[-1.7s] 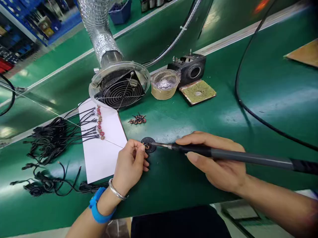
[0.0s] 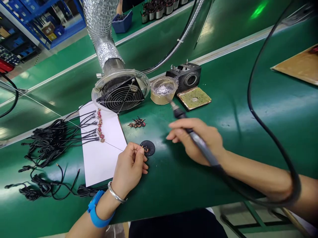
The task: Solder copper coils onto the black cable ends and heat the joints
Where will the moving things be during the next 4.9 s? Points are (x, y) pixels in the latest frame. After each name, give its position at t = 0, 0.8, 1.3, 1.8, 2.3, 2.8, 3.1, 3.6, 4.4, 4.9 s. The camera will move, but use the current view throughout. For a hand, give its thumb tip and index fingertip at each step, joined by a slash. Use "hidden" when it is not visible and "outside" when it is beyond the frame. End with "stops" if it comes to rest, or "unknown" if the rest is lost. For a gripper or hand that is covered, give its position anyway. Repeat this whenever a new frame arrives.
soldering iron: (196, 139) (171, 146) (176, 149) (173, 154) (176, 154) (173, 154) (172, 155) (172, 163) (174, 164) (167, 159)
bundled black cable: (89, 192) (88, 192) (86, 196) (82, 198) (81, 199) (75, 202) (76, 203) (80, 201) (79, 204) (77, 206)
small copper coil: (146, 149) (153, 148) (155, 152) (158, 162) (156, 165) (155, 167) (154, 169) hidden hidden hidden
thin solder wire: (65, 119) (69, 117) (52, 106) stops
left hand: (143, 148)/(142, 154) (143, 160)/(142, 161) (141, 164)/(144, 165) (143, 165)/(147, 164) (143, 173)/(148, 169) (142, 175)/(146, 174) (143, 176)/(147, 175) (147, 177)/(154, 176) (147, 178)/(154, 176) (143, 173)/(149, 174)
right hand: (174, 131)/(169, 125) (156, 151)/(155, 145) (158, 154)/(159, 150) (160, 168)/(154, 150) (162, 166)/(156, 152) (159, 165)/(154, 151) (160, 170)/(153, 152) (161, 170)/(151, 165) (161, 170)/(150, 163) (160, 172)/(147, 160)

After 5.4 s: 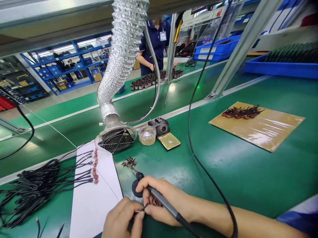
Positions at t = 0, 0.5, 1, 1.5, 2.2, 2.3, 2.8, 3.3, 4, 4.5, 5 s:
soldering iron: (159, 196) (163, 197) (160, 192) (160, 192) (162, 195) (162, 196) (163, 197) (165, 185) (164, 197) (163, 201) (154, 198)
bundled black cable: (139, 211) outside outside outside outside outside outside outside outside outside outside
small copper coil: (155, 202) (156, 203) (150, 199) (150, 198) (151, 199) (151, 200) (153, 199) (153, 199) hidden hidden hidden
right hand: (152, 214)/(138, 194) (153, 214)/(142, 196) (145, 205)/(143, 192) (145, 203)/(144, 191) (146, 205)/(144, 193) (146, 204)/(144, 194) (149, 206)/(143, 192) (152, 201)/(148, 185) (152, 205)/(148, 200) (157, 216)/(154, 211) (148, 212)/(146, 204)

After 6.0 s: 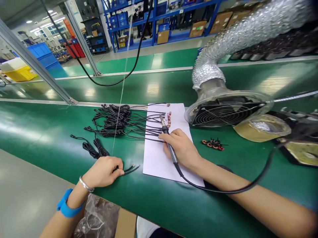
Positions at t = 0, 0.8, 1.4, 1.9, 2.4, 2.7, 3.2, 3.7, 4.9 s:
soldering iron: (169, 143) outside (261, 157) (271, 186) (264, 181) (266, 177) (282, 174) (286, 180) (271, 182)
bundled black cable: (101, 148) (104, 148) (104, 148) (125, 144) (134, 140) (135, 140) (138, 145) stops
small copper coil: hidden hidden hidden (239, 169) (235, 167) (237, 167) (249, 167) (256, 171) hidden
left hand: (123, 170)/(119, 173) (147, 138)/(147, 137) (145, 135)/(143, 134) (217, 169)/(218, 169) (218, 177)/(222, 169) (218, 172)/(221, 165) (235, 163)/(222, 173) (228, 170)/(224, 178) (225, 160)/(220, 169)
right hand: (166, 142)/(160, 139) (291, 178)/(294, 167) (237, 150)/(245, 146) (241, 169)/(249, 167) (244, 173)/(245, 169) (246, 174)/(249, 166) (252, 167)/(260, 159) (262, 176)/(263, 162) (248, 172)/(240, 157)

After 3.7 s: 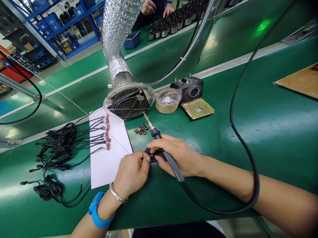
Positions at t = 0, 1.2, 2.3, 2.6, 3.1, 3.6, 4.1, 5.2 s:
soldering iron: (166, 155) (162, 159) (157, 153) (159, 154) (167, 150) (168, 162) (167, 162) (164, 160)
left hand: (147, 158)/(147, 166) (144, 150)/(142, 160) (145, 150)/(144, 157) (146, 152)/(145, 159) (145, 155)/(146, 156) (146, 163)/(147, 161) (149, 157)/(150, 164) (146, 160)/(147, 163)
right hand: (160, 155)/(149, 149) (153, 156)/(142, 149) (153, 153)/(145, 146) (155, 154)/(146, 148) (159, 151)/(151, 143) (158, 159)/(152, 155) (159, 156)/(151, 154) (157, 156)/(149, 154)

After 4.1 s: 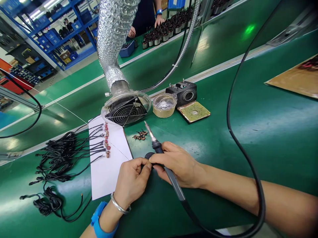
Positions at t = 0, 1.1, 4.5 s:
soldering iron: (167, 169) (165, 167) (177, 172)
bundled black cable: (53, 198) (56, 198) outside
left hand: (150, 164)/(151, 171) (147, 168)/(148, 171) (90, 215)/(94, 217)
right hand: (159, 162)/(151, 161) (157, 163)/(149, 162) (154, 173)/(149, 161)

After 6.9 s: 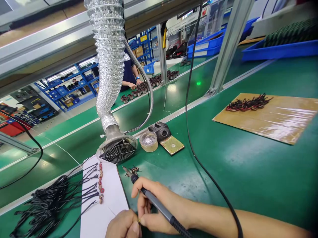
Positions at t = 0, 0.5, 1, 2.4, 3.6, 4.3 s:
soldering iron: (155, 201) (153, 208) (155, 209) (150, 227) (163, 206) (191, 195)
bundled black cable: (139, 221) (138, 229) (135, 207) outside outside outside
thin solder wire: (77, 163) (77, 163) (77, 163) (77, 163) (79, 176) (86, 170)
right hand: (146, 225)/(134, 199) (145, 234)/(132, 207) (139, 206)/(139, 195) (139, 217)/(132, 219) (149, 199)/(140, 200) (166, 194)/(162, 193)

